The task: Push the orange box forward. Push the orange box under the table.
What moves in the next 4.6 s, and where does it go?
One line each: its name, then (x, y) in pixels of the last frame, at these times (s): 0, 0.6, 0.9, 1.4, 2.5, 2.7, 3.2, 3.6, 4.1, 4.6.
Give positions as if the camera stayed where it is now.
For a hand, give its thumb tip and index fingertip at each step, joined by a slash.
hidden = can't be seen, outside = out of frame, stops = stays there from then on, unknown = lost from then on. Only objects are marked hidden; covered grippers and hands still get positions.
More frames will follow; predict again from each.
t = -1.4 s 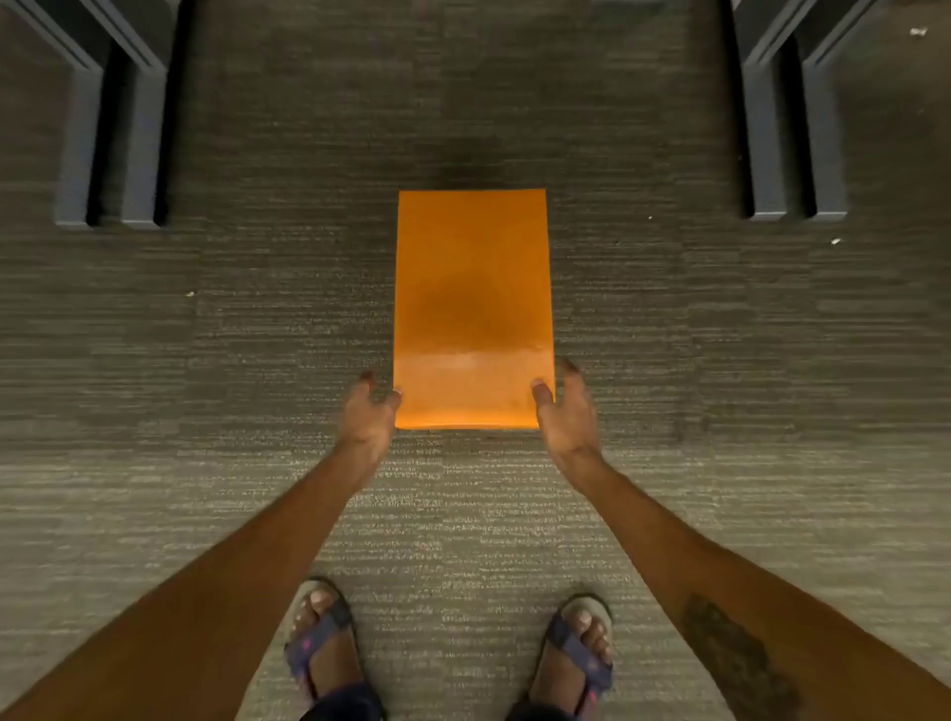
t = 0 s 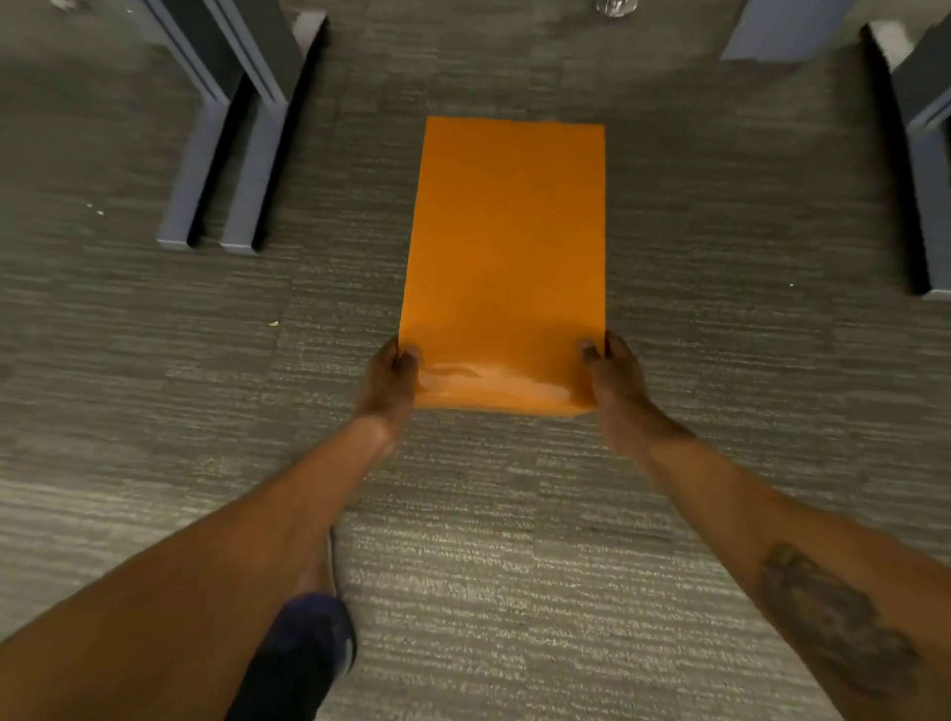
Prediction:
orange box: (508, 263) (430, 220) (420, 216) (415, 213) (415, 213) (414, 211) (379, 171) (327, 131) (307, 117) (304, 114)
left hand: (412, 348)/(422, 351) (345, 291)/(357, 292) (334, 281)/(344, 280) (343, 268)/(313, 252) (337, 286)/(311, 270) (341, 282)/(320, 273) (295, 226)/(303, 228) (251, 190)/(257, 192) (230, 169)/(236, 172) (230, 170)/(217, 161)
right hand: (588, 336)/(587, 323) (501, 284)/(499, 272) (489, 277)/(487, 267) (466, 268)/(500, 245) (473, 292)/(506, 271) (479, 291)/(506, 283) (421, 247)/(423, 239) (370, 201)/(379, 198) (354, 175)/(362, 176) (348, 173)/(364, 175)

